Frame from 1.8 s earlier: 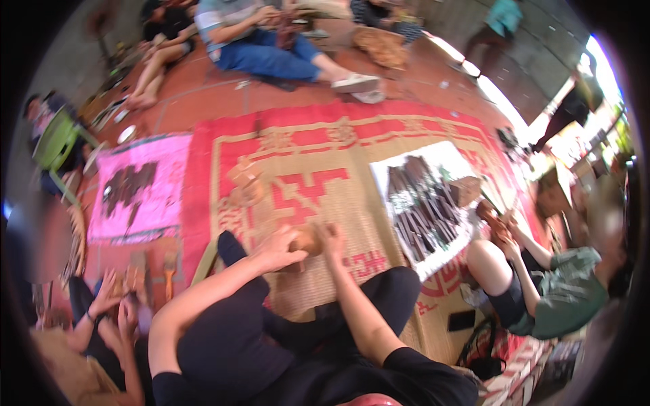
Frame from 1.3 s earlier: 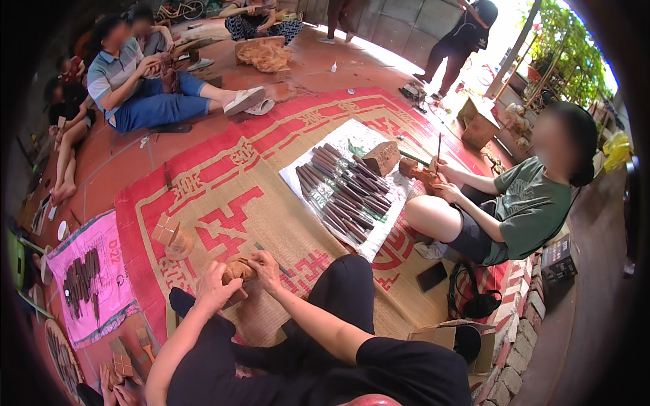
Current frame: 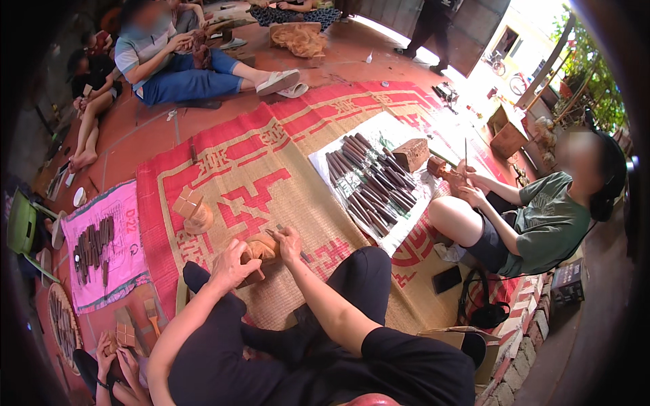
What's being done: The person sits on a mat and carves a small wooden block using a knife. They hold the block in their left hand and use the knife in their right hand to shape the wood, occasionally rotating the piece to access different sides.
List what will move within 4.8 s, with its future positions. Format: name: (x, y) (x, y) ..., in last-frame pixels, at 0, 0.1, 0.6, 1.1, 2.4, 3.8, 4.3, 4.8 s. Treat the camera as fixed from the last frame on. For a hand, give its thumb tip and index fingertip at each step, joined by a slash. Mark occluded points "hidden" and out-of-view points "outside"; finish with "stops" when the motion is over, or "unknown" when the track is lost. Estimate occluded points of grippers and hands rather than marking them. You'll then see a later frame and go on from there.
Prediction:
left hand: (259, 264)/(245, 256) (257, 264)/(243, 257) (256, 262)/(243, 256) (256, 260)/(243, 256) (253, 259)/(241, 255) (258, 270)/(246, 262) (263, 274)/(253, 261) (264, 275)/(259, 258)
right hand: (273, 233)/(276, 235) (274, 234)/(278, 237) (269, 239)/(270, 239) (272, 242)/(274, 242) (278, 235)/(280, 237) (261, 238)/(266, 235) (268, 236)/(273, 236) (278, 234)/(281, 236)

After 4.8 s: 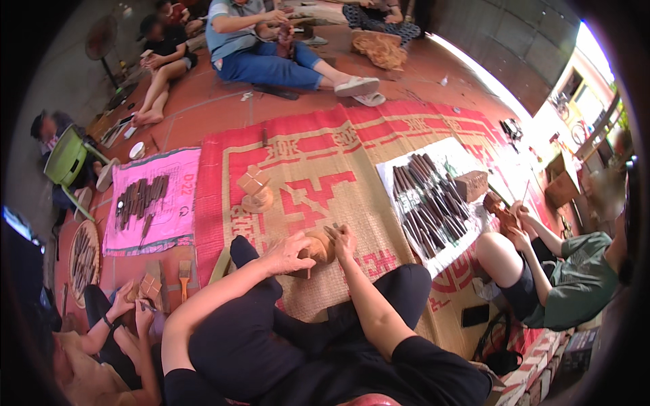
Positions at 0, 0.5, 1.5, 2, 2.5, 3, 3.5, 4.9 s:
thin metal carving knife: (338, 239) (328, 233) (326, 234) (322, 233) (320, 234) (322, 235) hidden (332, 238)
left hand: (312, 265)/(310, 248) (315, 268)/(311, 254) (321, 272)/(323, 258) (321, 273)/(319, 260) (315, 274)/(317, 258) (316, 275)/(319, 261) (316, 277)/(319, 262) (317, 271)/(315, 254)
right hand: (331, 231)/(333, 233) (326, 230)/(328, 231) (320, 232)/(324, 233) (318, 227)/(324, 227) (310, 234)/(314, 236) (309, 234)/(315, 234) (316, 228)/(319, 228) (328, 235)/(327, 234)

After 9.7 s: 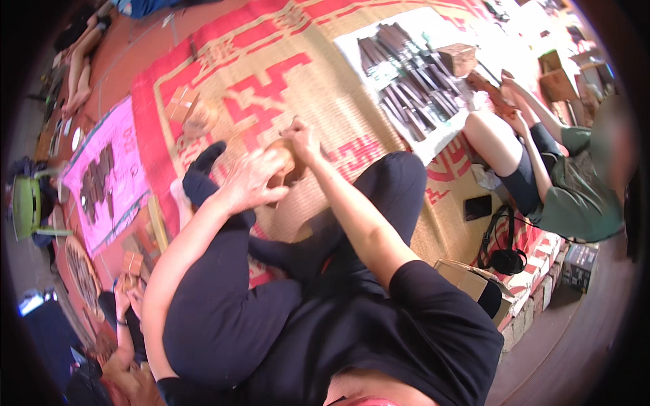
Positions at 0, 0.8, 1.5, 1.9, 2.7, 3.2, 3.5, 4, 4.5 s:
wooden carving with square base: (283, 165) (284, 165) (281, 163) (277, 158) (273, 155) (271, 158) (268, 154) (272, 156) (263, 153)
thin metal carving knife: (290, 131) (302, 138) (303, 137) (305, 136) (307, 136) (312, 135) (313, 140) (317, 140) (307, 138)
left hand: (284, 190)/(278, 171) (282, 190)/(272, 172) (284, 185)/(275, 166) (283, 178)/(269, 161) (280, 168)/(263, 155) (278, 164)/(260, 153) (274, 159)/(257, 151) (272, 160)/(255, 154) (266, 155)/(251, 151)
right hand: (281, 136)/(284, 135) (287, 135)/(294, 135) (293, 135)/(297, 137) (290, 132)/(293, 133) (295, 130)/(298, 131) (298, 126)/(301, 131) (290, 128)/(293, 128) (297, 129)/(299, 131) (287, 131)/(288, 131)

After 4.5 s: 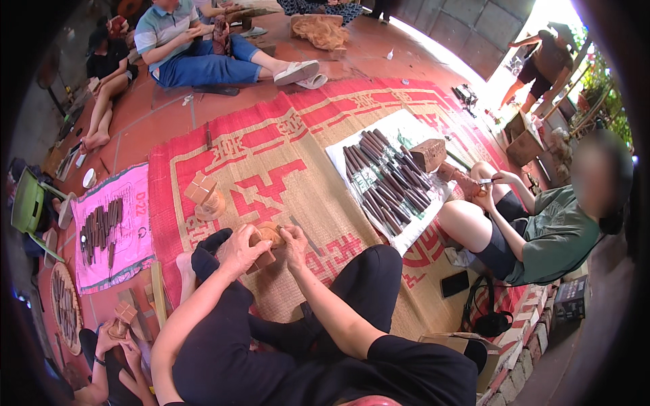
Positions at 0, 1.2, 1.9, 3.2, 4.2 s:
wooden carving with square base: (266, 243) (271, 244) (270, 249) (278, 254) (285, 252)
left hand: (269, 244)/(256, 240) (269, 246)/(257, 242) (271, 255)/(259, 247) (277, 273)/(269, 257) (283, 276)/(281, 261)

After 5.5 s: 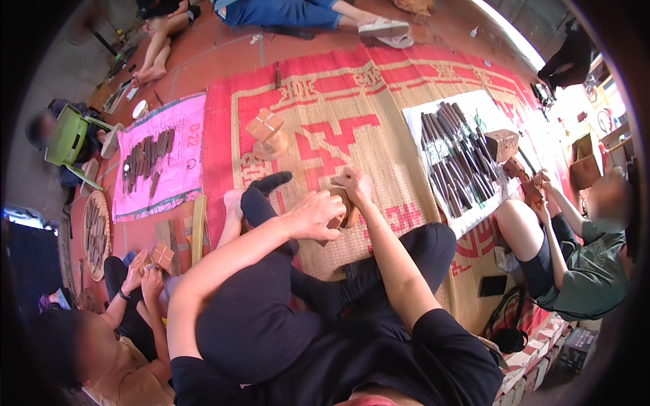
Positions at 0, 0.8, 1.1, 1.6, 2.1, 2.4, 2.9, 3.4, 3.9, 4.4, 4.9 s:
wooden carving with square base: (340, 210) (339, 209) (342, 208) (347, 195) (345, 188) stops
thin metal carving knife: (350, 179) (348, 185) (358, 185) (371, 203) (370, 195) (363, 185) (368, 188) (360, 186) (368, 193) stops
left hand: (337, 232)/(338, 217) (337, 231)/(337, 215) (340, 227)/(342, 210) (350, 192)/(352, 173) (324, 174)/(337, 162) outside/(391, 401) outside (381, 404)/(357, 399) outside/(411, 404) (398, 397)/(400, 387) (386, 402)/(391, 385)
right hand: (334, 182)/(340, 182) (339, 183)/(344, 185) (350, 182)/(356, 185) (366, 183)/(368, 186) (373, 192)/(374, 200) (367, 187)/(367, 194) (371, 189)/(370, 196) (362, 189)/(361, 193) (373, 192)/(374, 201) stops

